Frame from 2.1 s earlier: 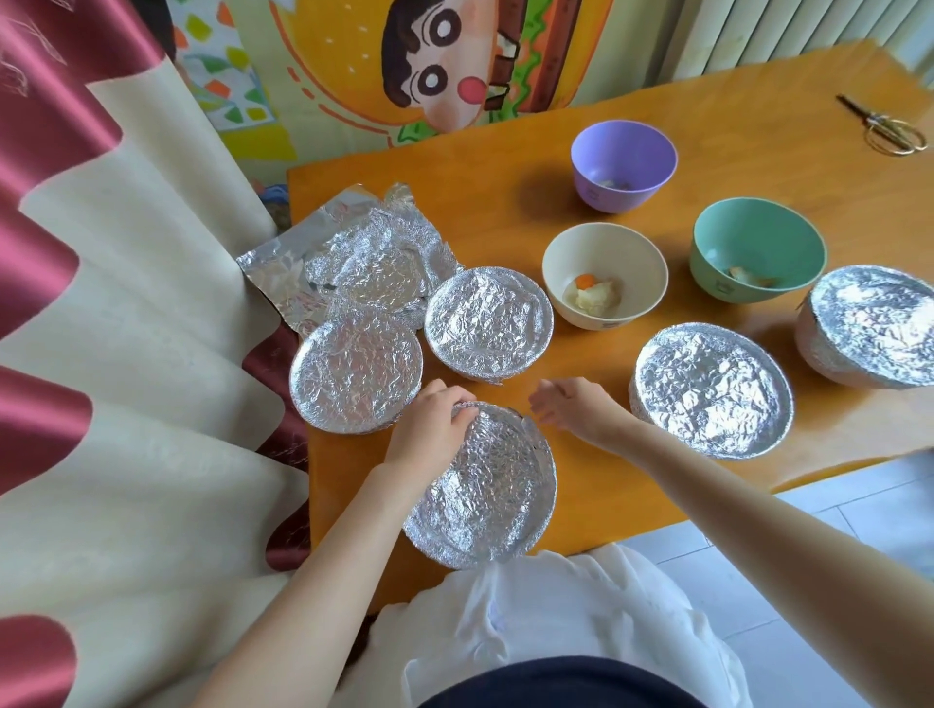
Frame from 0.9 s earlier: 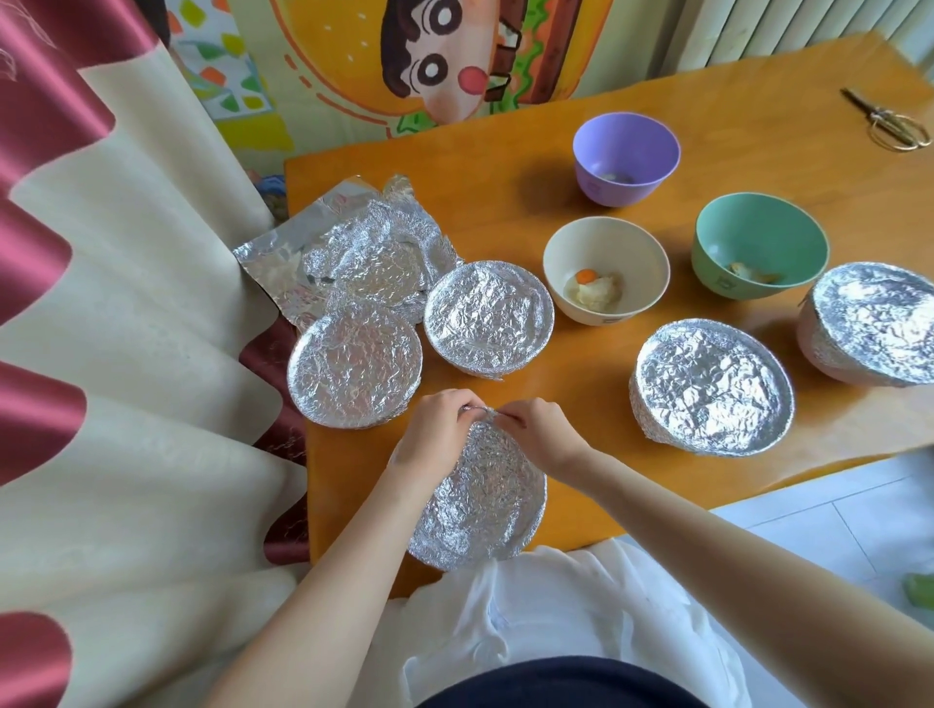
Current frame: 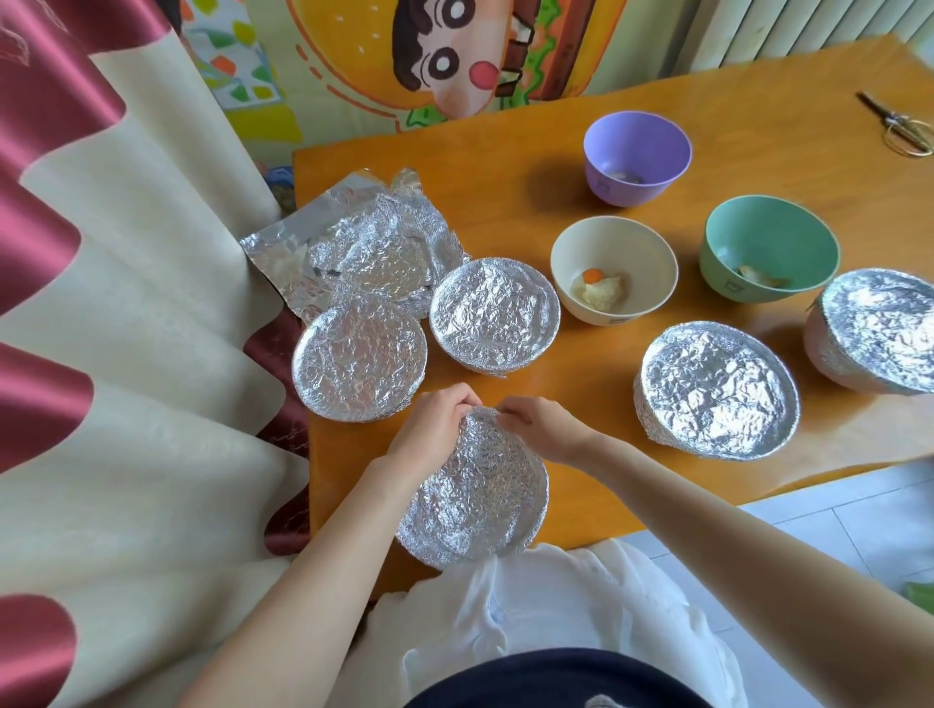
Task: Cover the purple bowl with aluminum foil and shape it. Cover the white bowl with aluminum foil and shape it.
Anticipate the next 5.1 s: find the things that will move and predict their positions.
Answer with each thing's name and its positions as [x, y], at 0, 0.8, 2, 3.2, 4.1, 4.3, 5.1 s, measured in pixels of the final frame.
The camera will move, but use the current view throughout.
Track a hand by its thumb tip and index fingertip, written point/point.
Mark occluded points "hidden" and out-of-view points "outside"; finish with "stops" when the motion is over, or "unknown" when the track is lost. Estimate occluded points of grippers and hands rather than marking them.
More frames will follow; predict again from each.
large foil-covered bowl: [473, 489] [472, 489] [483, 491] [464, 459] [478, 445] stops
left hand: [466, 398]/[477, 408] [460, 403]/[473, 392] [432, 423]/[456, 398] [387, 423]/[398, 396] [331, 334]/[338, 317] [339, 299]/[339, 277] [343, 295]/[351, 301]
right hand: [499, 417]/[503, 432] [487, 405]/[502, 433] [480, 409]/[486, 422] [510, 403]/[503, 416] [467, 272]/[458, 251] [450, 235]/[444, 215] [448, 211]/[445, 217]

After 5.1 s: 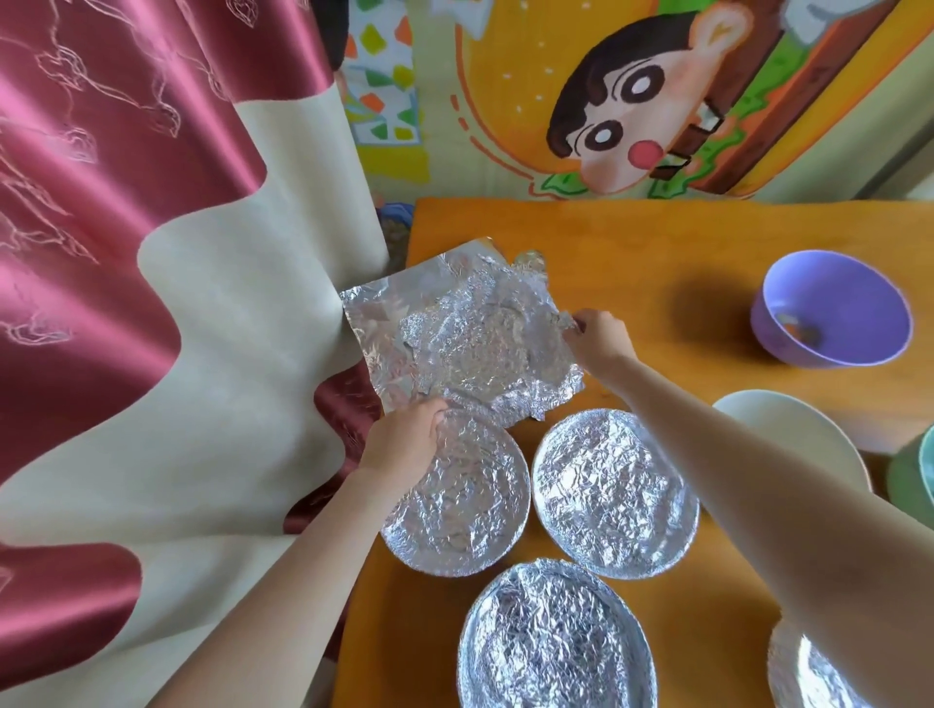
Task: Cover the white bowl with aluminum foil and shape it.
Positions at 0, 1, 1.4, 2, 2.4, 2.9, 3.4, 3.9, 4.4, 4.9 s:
crinkled aluminum foil sheet: [485, 345] [570, 390] [648, 488] [721, 516] [711, 561] [735, 596] [783, 509] [796, 485] [767, 471] [751, 464]
white bowl: [795, 438] [795, 438] [795, 438] [795, 438] [795, 438] [795, 438] [795, 438] [795, 438] [795, 438] [775, 477]
left hand: [438, 407]/[444, 410] [563, 433]/[563, 433] [628, 523]/[644, 516] [699, 559]/[721, 559] [730, 644]/[741, 635] [697, 558]/[659, 471] [765, 501]/[641, 462] [760, 473]/[668, 454] [737, 440]/[688, 431] [701, 459]/[664, 413]
right hand: [579, 332]/[577, 345] [734, 416]/[735, 397] [719, 532]/[722, 498] [774, 519]/[757, 520] [791, 556]/[785, 536] [871, 582]/[872, 587] outside [909, 472]/outside [845, 438]/[840, 437] [828, 464]/[850, 426]

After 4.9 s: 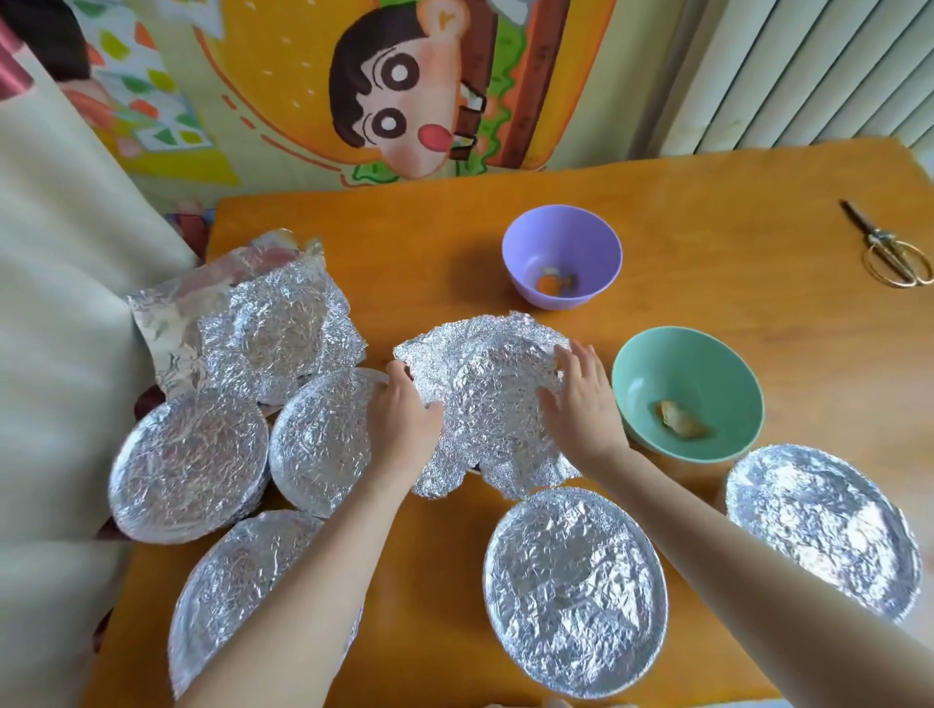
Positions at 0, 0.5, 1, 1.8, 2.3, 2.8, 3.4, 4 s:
crinkled aluminum foil sheet: [489, 400] [492, 384] [484, 388] [486, 395] [507, 397] [504, 392] [498, 393] [486, 374]
white bowl: [492, 406] [493, 394] [487, 396] [488, 400] [504, 401] [500, 399] [497, 395] [486, 380]
left hand: [433, 400]/[399, 364] [442, 360]/[413, 338] [426, 371]/[411, 382] [436, 371]/[413, 349] [489, 377]/[491, 330] [472, 377]/[458, 333] [449, 337]/[428, 310] [429, 351]/[412, 335]
right hand: [543, 388]/[562, 352] [541, 385]/[567, 351] [539, 385]/[558, 354] [537, 375]/[542, 332] [538, 383]/[549, 338] [537, 387]/[555, 346] [547, 379]/[579, 346] [530, 356]/[546, 323]

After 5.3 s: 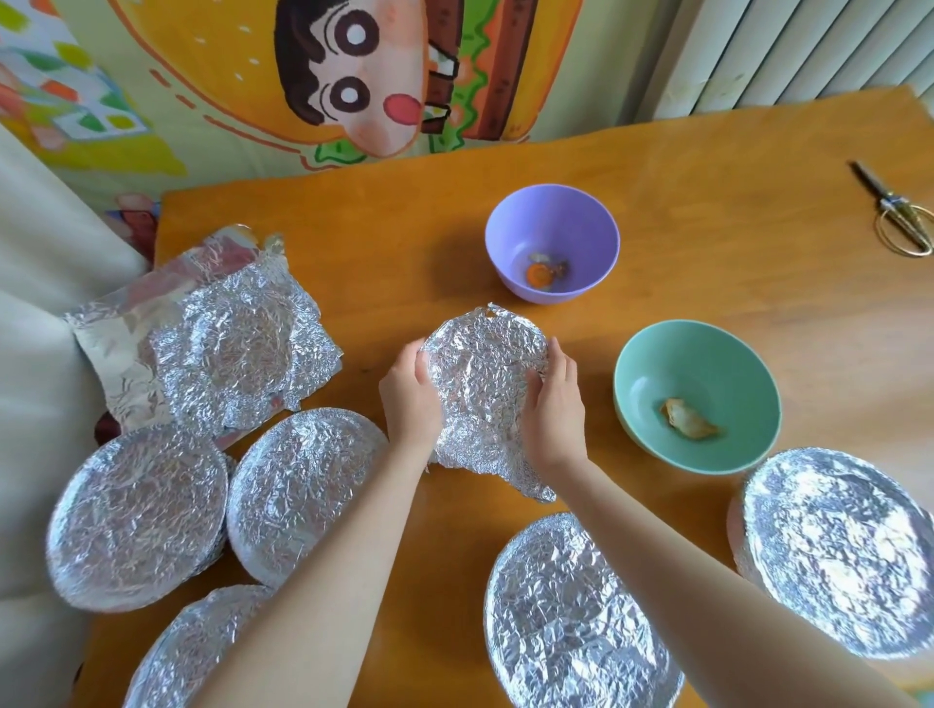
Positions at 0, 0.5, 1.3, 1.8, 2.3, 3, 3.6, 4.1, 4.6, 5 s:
crinkled aluminum foil sheet: [483, 390] [500, 396] [474, 410] [474, 410] [474, 410] [474, 410] [474, 410] [489, 433] [527, 582] [550, 639]
white bowl: [483, 393] [500, 397] [475, 409] [475, 409] [475, 409] [475, 409] [475, 409] [491, 432] [527, 569] [548, 618]
foil-covered bowl: [572, 620] [572, 620] [581, 610] [580, 546] [434, 336] [364, 291] [355, 300] stops
left hand: [413, 350]/[419, 337] [443, 379]/[443, 342] [438, 576]/[457, 520] [437, 596]/[458, 548] [321, 445]/[325, 406] [309, 414]/[315, 401] [375, 362]/[381, 338] [412, 407]/[424, 366] [453, 497]/[455, 460] [494, 507]/[503, 465]
right hand: [535, 370]/[553, 335] [559, 375]/[570, 339] [659, 553]/[649, 567] [677, 478]/[674, 513] [536, 299]/[533, 343] [431, 281]/[437, 291] [484, 299]/[479, 270] [553, 367]/[537, 353] [585, 486]/[578, 486] [565, 502]/[553, 478]

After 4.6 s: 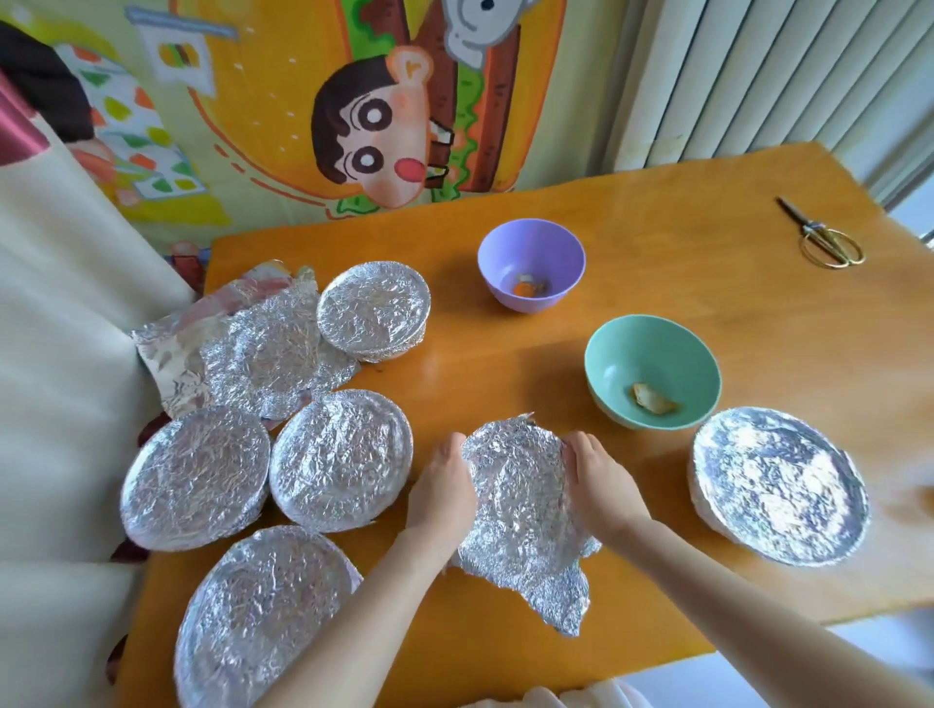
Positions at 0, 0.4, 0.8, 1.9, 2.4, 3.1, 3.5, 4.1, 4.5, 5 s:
crinkled aluminum foil sheet: [518, 508] [537, 546] [535, 553] [543, 566] [546, 571] [541, 572] [522, 549] [516, 549] [520, 561] [524, 566]
white bowl: [518, 504] [536, 536] [534, 540] [542, 555] [545, 559] [539, 561] [521, 544] [516, 545] [519, 555] [523, 559]
left hand: [457, 458]/[459, 431] [491, 458]/[497, 428] [492, 461]/[503, 440] [498, 473]/[507, 451] [498, 479]/[509, 453] [497, 480]/[511, 456] [457, 480]/[453, 450] [452, 474]/[472, 451] [462, 479]/[472, 455] [459, 488]/[470, 465]
right hand: [565, 443]/[562, 449] [549, 455]/[540, 442] [557, 462]/[533, 446] [536, 464]/[532, 465] [530, 460]/[528, 460] [533, 470]/[515, 462] [543, 458]/[539, 420] [554, 470]/[537, 456] [549, 471]/[538, 454] [516, 458]/[506, 461]

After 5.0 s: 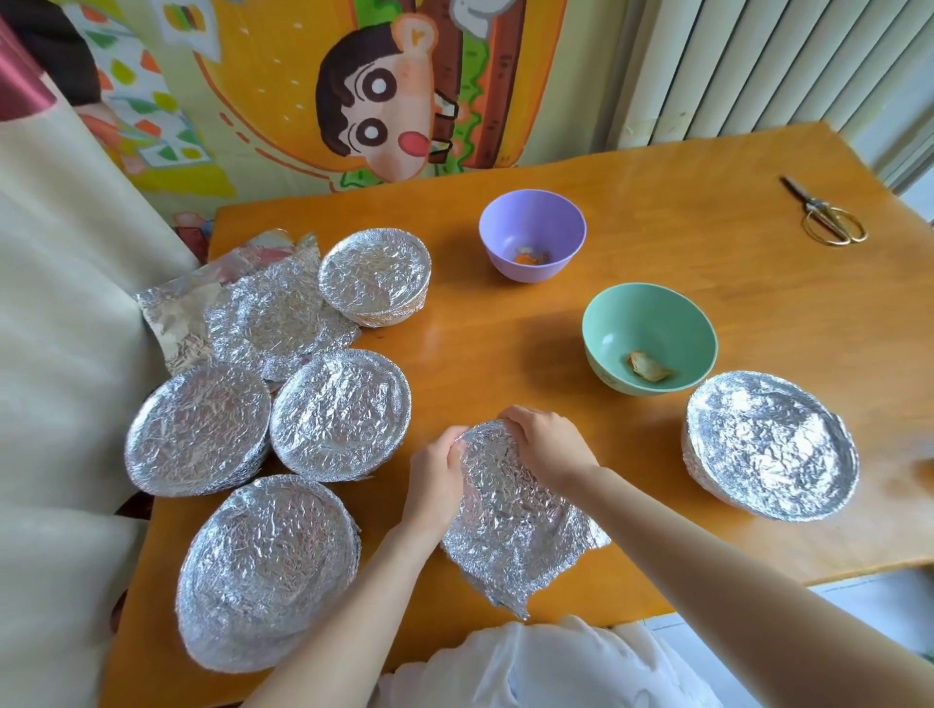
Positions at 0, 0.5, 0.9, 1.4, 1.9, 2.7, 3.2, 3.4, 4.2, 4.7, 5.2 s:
crinkled aluminum foil sheet: [514, 509] [521, 515] [521, 515] [509, 497] [507, 499] [503, 477] [505, 467] [509, 446] [520, 496] [520, 510] [522, 536]
white bowl: [514, 505] [520, 511] [518, 511] [509, 494] [507, 496] [503, 480] [505, 469] [509, 449] [520, 499] [520, 513] [522, 540]
left hand: [453, 441]/[465, 421] [471, 438]/[480, 423] [467, 442]/[481, 420] [464, 422]/[478, 406] [460, 430]/[478, 411] [433, 428]/[447, 408] [424, 452]/[421, 420] [440, 451]/[421, 417] [459, 432]/[465, 433] [508, 419]/[508, 427] [499, 443]/[492, 448]
right hand: [510, 414]/[501, 419] [500, 418]/[491, 421] [501, 422]/[493, 427] [530, 412]/[514, 407] [526, 411]/[512, 415] [547, 417]/[537, 438] [557, 394]/[538, 393] [592, 390]/[586, 381] [549, 427]/[542, 444] [541, 422]/[546, 439] [535, 443]/[540, 460]

